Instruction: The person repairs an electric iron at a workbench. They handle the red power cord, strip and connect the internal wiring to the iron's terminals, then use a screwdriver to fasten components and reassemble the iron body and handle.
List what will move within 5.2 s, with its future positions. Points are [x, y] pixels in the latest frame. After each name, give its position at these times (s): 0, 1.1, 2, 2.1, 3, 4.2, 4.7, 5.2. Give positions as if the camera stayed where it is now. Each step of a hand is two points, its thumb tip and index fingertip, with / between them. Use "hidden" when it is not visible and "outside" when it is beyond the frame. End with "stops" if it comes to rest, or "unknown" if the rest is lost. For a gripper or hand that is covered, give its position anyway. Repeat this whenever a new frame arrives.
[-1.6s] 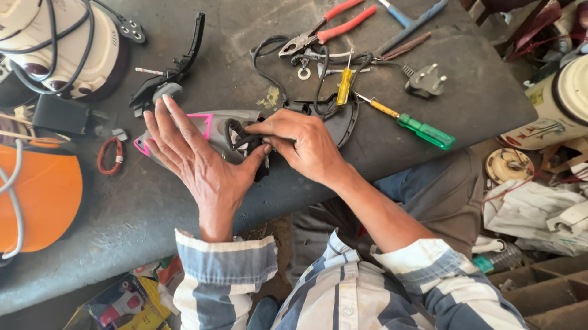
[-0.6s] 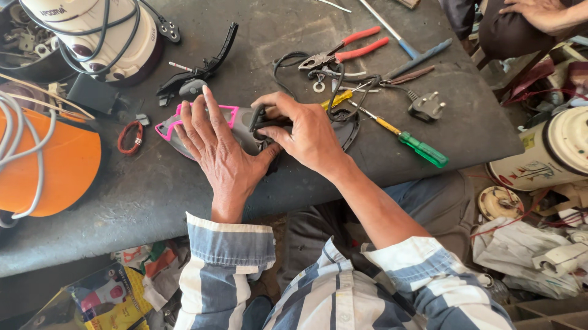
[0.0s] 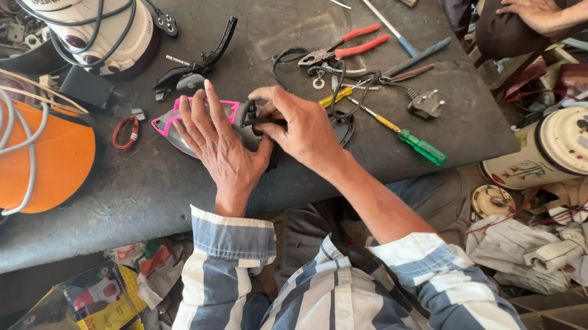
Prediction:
black power cord with plug: [334, 92] [335, 100] [336, 81] [345, 71] [343, 69] [346, 69] [290, 102] [275, 89]
left hand: [265, 129]/[205, 85] [261, 133]/[215, 76] [255, 137]/[216, 75] [255, 134]/[216, 75] [263, 132]/[224, 79] [242, 130]/[272, 93] [246, 107]/[254, 78] [247, 105]/[212, 42]
right hand: [257, 127]/[255, 94] [269, 141]/[268, 126] [265, 138]/[240, 100] [269, 136]/[233, 107] [259, 118]/[231, 90] [256, 119]/[252, 91] [266, 114]/[264, 100] [259, 89]/[262, 88]

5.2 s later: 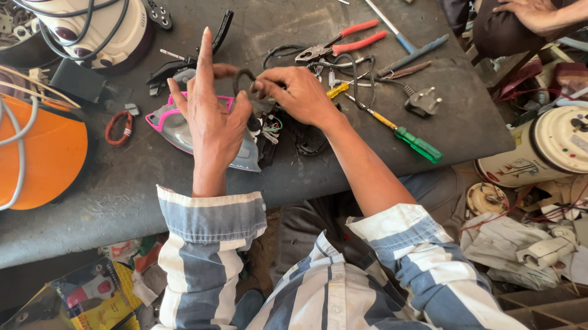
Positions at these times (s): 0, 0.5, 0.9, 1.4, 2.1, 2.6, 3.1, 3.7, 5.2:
grey and pink electric iron: [217, 128] [217, 129] [213, 130] [215, 130] [219, 129] [242, 133] [241, 129] [216, 129] [190, 119]
black power cord with plug: [271, 84] [269, 90] [279, 96] [282, 97] [281, 99] [277, 99] [260, 99] [224, 96] [194, 67]
black plastic rear cover of the iron: [310, 136] [310, 136] [310, 136] [310, 136] [310, 136] [310, 136] [310, 136] [310, 136] [253, 100]
left hand: [244, 100]/[207, 36] [243, 100]/[249, 62] [245, 98]/[251, 59] [244, 99]/[251, 58] [239, 100]/[249, 63] [225, 101]/[244, 68] [209, 103]/[228, 71] [177, 89]/[182, 68] [132, 59]/[149, 34]
right hand: [255, 84]/[258, 83] [282, 105]/[283, 87] [259, 131]/[260, 116] [272, 140]/[270, 131] [274, 156]/[271, 139] [259, 160]/[255, 142] [252, 162]/[251, 151] [235, 163]/[235, 150] [259, 130]/[252, 118]

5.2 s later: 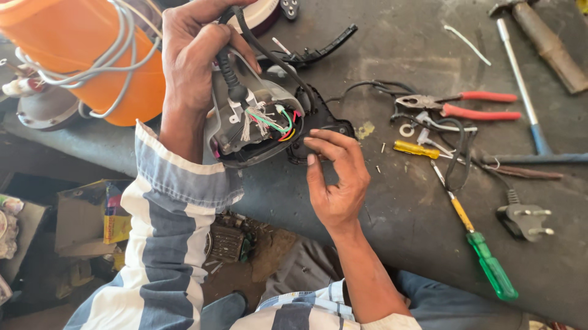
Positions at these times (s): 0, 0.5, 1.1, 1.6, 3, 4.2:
grey and pink electric iron: [250, 112] [221, 104] [234, 108] [239, 112] [243, 115] [268, 123]
black power cord with plug: [280, 62] [251, 57] [252, 60] [253, 61] [254, 64] [277, 104]
black plastic rear cover of the iron: [320, 124] [297, 116] [299, 108] [299, 108] [299, 108] [316, 136]
left hand: [225, 32]/[253, 13] [179, 24]/outside [195, 28]/outside [199, 29]/outside [216, 37]/[246, 1] [259, 76]/[278, 56]
right hand: [313, 154]/[311, 140] [302, 154]/[298, 140] [280, 165]/[277, 140] [273, 155]/[263, 126] [248, 145]/[252, 136] [314, 179]/[314, 164]

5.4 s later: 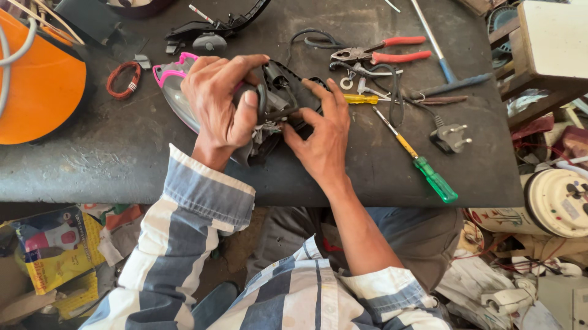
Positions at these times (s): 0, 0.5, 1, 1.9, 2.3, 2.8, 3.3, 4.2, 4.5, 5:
grey and pink electric iron: [225, 108] [224, 108] [221, 102] [214, 104] stops
black power cord with plug: [262, 96] [312, 138] [300, 103] stops
black plastic rear cover of the iron: [299, 93] [304, 98] [313, 98] [310, 71] stops
green-handled screwdriver: [420, 162] [420, 162] [420, 162] [420, 162] [420, 162] [420, 162] [420, 162] [420, 167] [439, 159] [321, 115]
left hand: [259, 90]/[262, 58] [264, 87]/[261, 55] [246, 68]/[250, 47] [279, 69]/[256, 51] [204, 23]/[211, 27] [166, 23]/[194, 32] [166, 22]/[198, 43] [164, 26]/[206, 16] [166, 20]/[192, 11] [148, 28]/[194, 12]
right hand: [286, 130]/[292, 122] [298, 152]/[301, 138] [329, 145]/[324, 128] [333, 132]/[336, 124] [284, 151]/[286, 142] [270, 147]/[272, 135] [267, 151]/[268, 140] [419, 194]/[430, 170] [449, 181]/[467, 174] [306, 140]/[327, 97]

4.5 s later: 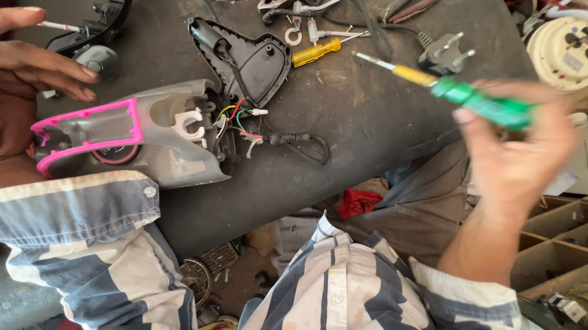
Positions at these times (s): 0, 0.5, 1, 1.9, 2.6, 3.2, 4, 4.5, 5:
green-handled screwdriver: [443, 87] [272, 144] [257, 127] [226, 117] [257, 104] [280, 109] [281, 110] [300, 99] [299, 101]
left hand: [5, 48]/[41, 14] outside/[34, 18] outside/[31, 17] outside/[31, 15] outside/[27, 17] [35, 144]/[29, 31] outside/[27, 15] outside/[34, 17] outside/[27, 19]
right hand: [462, 110]/[483, 95] [269, 172]/[270, 110] [253, 162]/[313, 109] [249, 162]/[326, 94] [256, 129]/[265, 52] [292, 109]/[334, 44] [291, 105]/[330, 45] [327, 90]/[371, 27] [318, 96]/[362, 33]

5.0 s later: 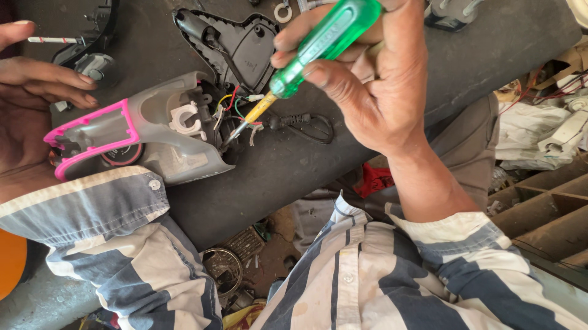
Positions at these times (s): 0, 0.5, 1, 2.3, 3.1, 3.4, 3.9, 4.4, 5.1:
grey and pink electric iron: [144, 133] [144, 133] [144, 133] [152, 133] [156, 131] [161, 140] [159, 143] [161, 139] [161, 138]
green-handled screwdriver: [289, 79] [189, 89] [172, 110] [187, 80] [181, 84] [186, 90] [189, 102] [193, 85] [200, 127]
left hand: [4, 108]/[35, 35] [19, 93]/[27, 27] [1, 109]/[35, 45] outside/[56, 40] [99, 119]/[100, 62] [101, 130]/[116, 96] [105, 129]/[119, 89] [109, 126]/[120, 77] [112, 126]/[123, 75]
right hand: [310, 71]/outside [188, 189]/[98, 134] [190, 154]/[106, 85] [183, 86]/[104, 17] [154, 128]/[46, 56] [193, 134]/[105, 85] [214, 124]/[118, 90] [206, 130]/[114, 69] [216, 149]/[134, 122]

